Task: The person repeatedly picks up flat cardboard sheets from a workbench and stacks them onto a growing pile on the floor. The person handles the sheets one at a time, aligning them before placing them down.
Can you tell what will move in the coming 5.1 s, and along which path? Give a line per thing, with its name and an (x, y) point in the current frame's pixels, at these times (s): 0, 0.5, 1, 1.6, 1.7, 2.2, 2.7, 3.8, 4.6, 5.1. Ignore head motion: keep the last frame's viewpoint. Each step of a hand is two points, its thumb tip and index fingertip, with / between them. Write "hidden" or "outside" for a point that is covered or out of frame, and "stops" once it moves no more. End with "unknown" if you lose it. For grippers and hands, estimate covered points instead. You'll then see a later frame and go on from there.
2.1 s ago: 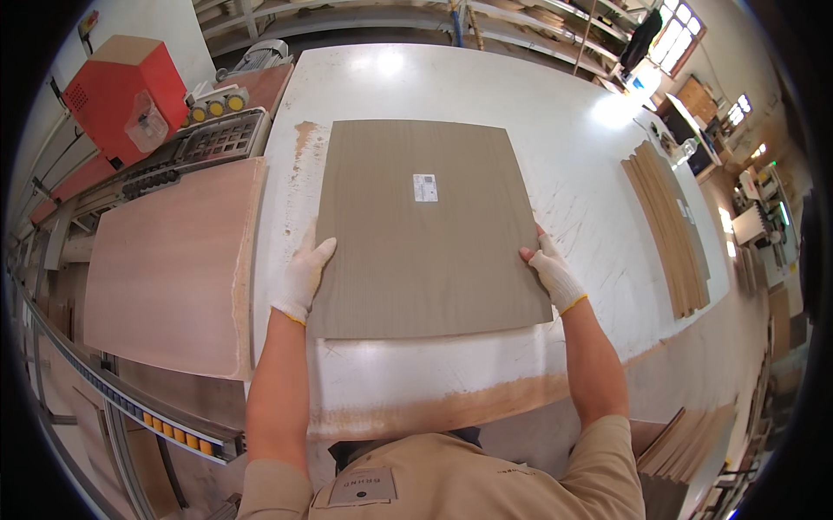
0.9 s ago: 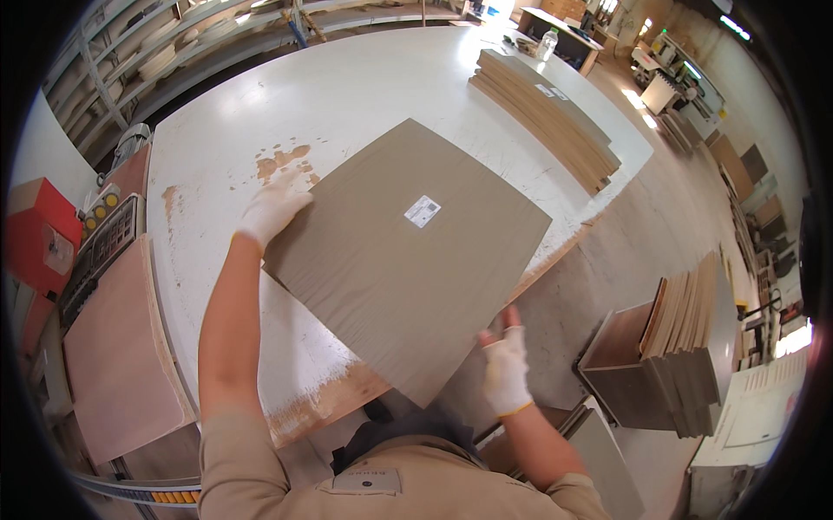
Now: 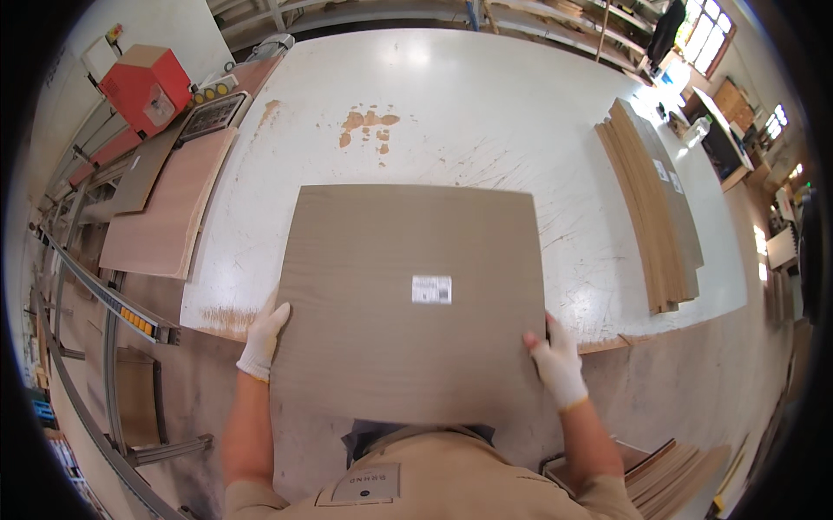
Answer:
bundle of labelled grey-brown panels: (413, 302) (413, 338) (446, 320) (674, 411) (680, 420) outside hidden outside outside outside
left hand: (288, 304)/(289, 281) (273, 335)/(291, 331) (357, 325)/(358, 316) (701, 369)/(689, 353) (711, 374)/(700, 359) unknown
right hand: (531, 341)/(545, 314) (531, 364)/(517, 365) (539, 386)/(548, 372) outside outside outside unknown

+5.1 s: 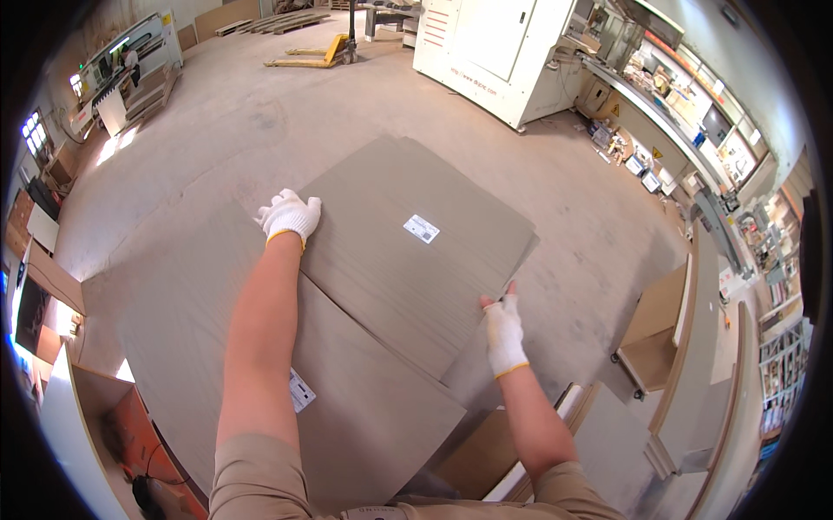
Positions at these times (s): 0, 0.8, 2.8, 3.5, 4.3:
left hand: (316, 201)/(286, 197) (126, 326)/(115, 332) unknown
right hand: (484, 294)/(512, 280) (522, 169)/(515, 173) (156, 467)/(138, 470) unknown

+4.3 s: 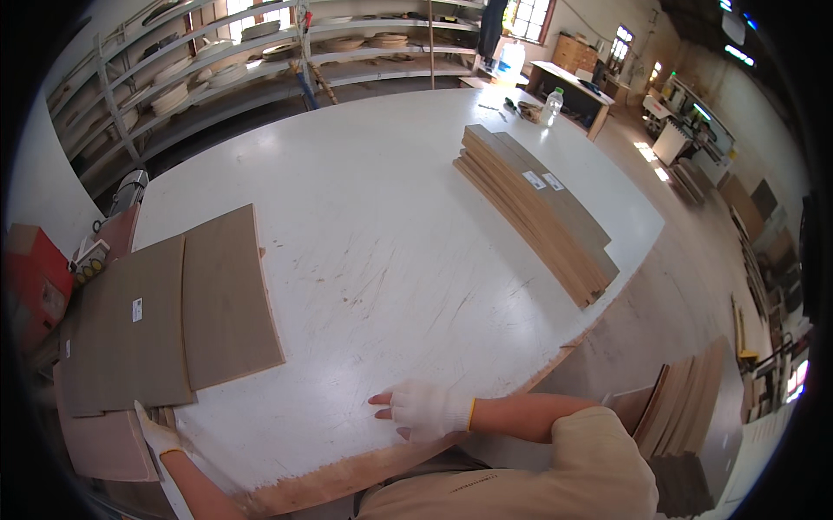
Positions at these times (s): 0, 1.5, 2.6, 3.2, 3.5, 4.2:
grey-brown labelled panel: (137, 325) (210, 292) (199, 300) (199, 300) hidden hidden
grey-brown labelled panel: (73, 357) (73, 357) (123, 331) (178, 304) (198, 301) (239, 301)
left hand: (134, 402)/(142, 400) (165, 385)/(166, 378) (92, 374)/(103, 383) (154, 356)/(159, 365) (161, 327)/(160, 317) (178, 347)/(182, 323)
right hand: (402, 429)/(379, 415) (303, 343)/(310, 315) (166, 337)/(181, 314) (276, 292)/(296, 274) (293, 291)/(313, 264) (372, 285)/(381, 262)

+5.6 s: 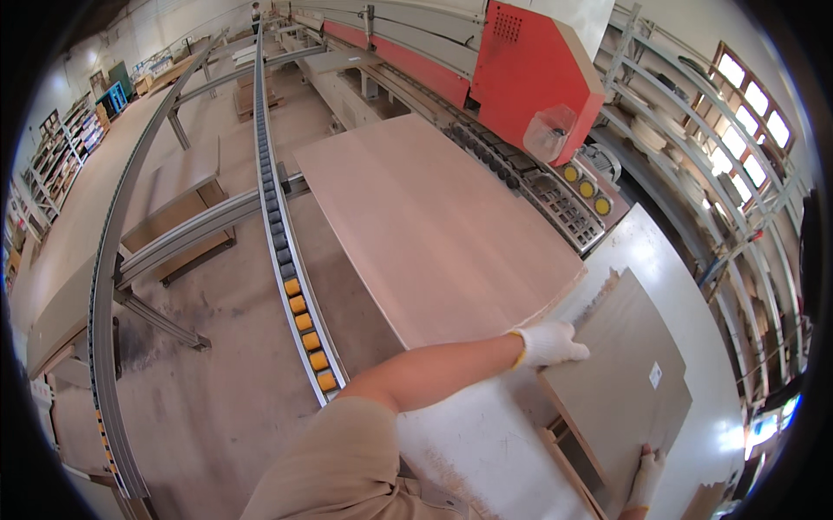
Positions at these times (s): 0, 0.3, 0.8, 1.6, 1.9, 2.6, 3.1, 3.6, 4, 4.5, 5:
grey-brown labelled panel: (618, 383) (636, 417) (630, 425) (598, 461) (593, 461) (576, 449) (543, 500) (557, 478) (446, 488) outside hidden
left hand: (583, 355)/(563, 354) (597, 398)/(575, 393) (585, 403)/(579, 374) (617, 342)/(624, 334) (597, 334)/(592, 326) outside/(378, 515) outside outside outside unknown
right hand: (645, 443)/(643, 446) (641, 485)/(644, 478) (636, 483)/(647, 472) (620, 518)/(630, 506) (633, 506)/(649, 490) (658, 382)/(657, 383) (646, 429)/(645, 430) (652, 452)/(636, 447) (611, 456)/(589, 450) unknown

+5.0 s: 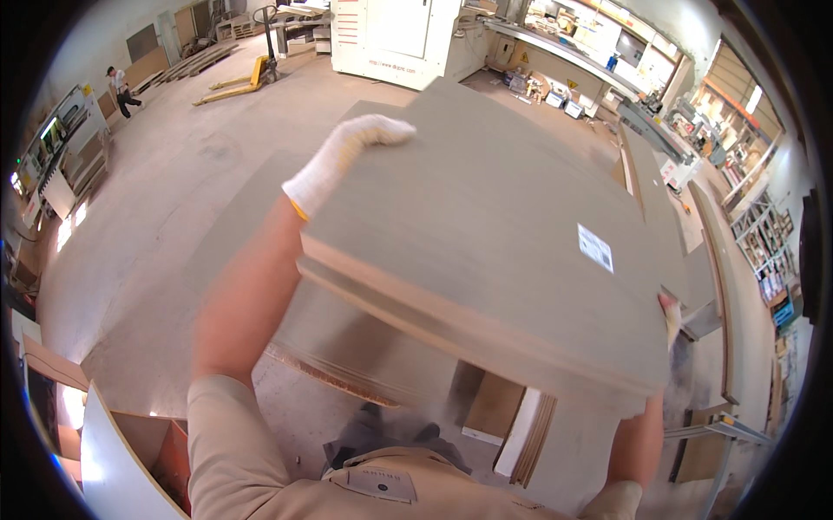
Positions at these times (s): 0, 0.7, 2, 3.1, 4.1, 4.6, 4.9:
grey-brown labelled panel: (501, 227) (414, 124) (417, 140) (408, 144) (403, 142) (394, 147) hidden
left hand: (401, 129)/(412, 130) (316, 88)/(331, 93) (338, 119)/(346, 130) (324, 131)/(322, 136) (330, 129)/(331, 126) (311, 111)/(309, 97) unknown
right hand: (663, 294)/(645, 295) (547, 141)/(542, 148) (511, 166)/(505, 170) (495, 185)/(495, 190) (503, 185)/(502, 192) (489, 236)/(499, 234) (517, 501)/(544, 494)

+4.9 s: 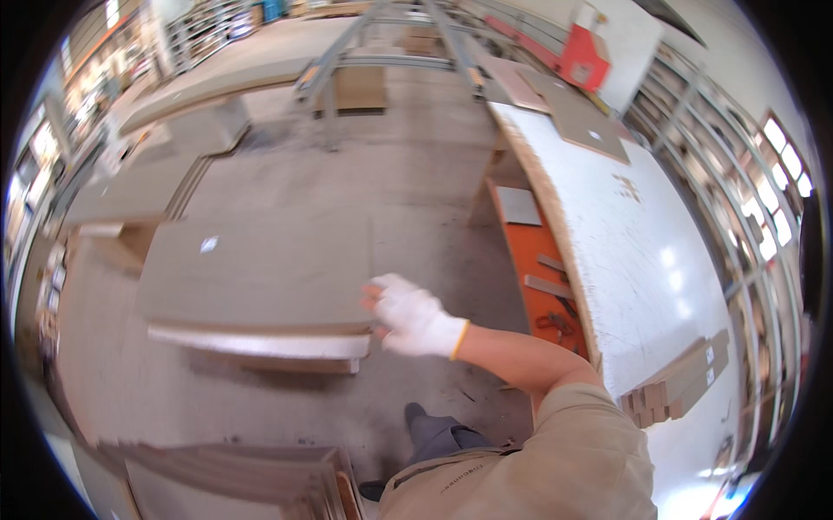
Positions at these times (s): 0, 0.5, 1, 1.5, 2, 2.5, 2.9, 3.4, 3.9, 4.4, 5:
grey-brown labelled panel: (586, 127) (586, 127) (586, 127) (586, 127) (570, 125) (581, 164) (601, 160) (601, 160) (601, 160) hidden hidden
grey-brown labelled panel: (540, 86) (540, 86) (540, 86) (540, 86) (540, 86) (552, 102) (568, 126) (571, 144) (582, 150) (585, 162) (587, 157)
grey-brown labelled panel: hidden hidden hidden (537, 42) (537, 42) (537, 42) (537, 42) (537, 42) (537, 42) (537, 42) (555, 67)
right hand: (387, 331)/(371, 302) (580, 242)/(588, 236) (604, 241)/(610, 235) (576, 158)/(584, 156) (561, 138)/(570, 139) (576, 178)/(586, 178) (577, 143)/(586, 143) (566, 160)/(580, 170) (584, 168)/(600, 175) (577, 194)/(591, 201) (552, 120)/(565, 132)

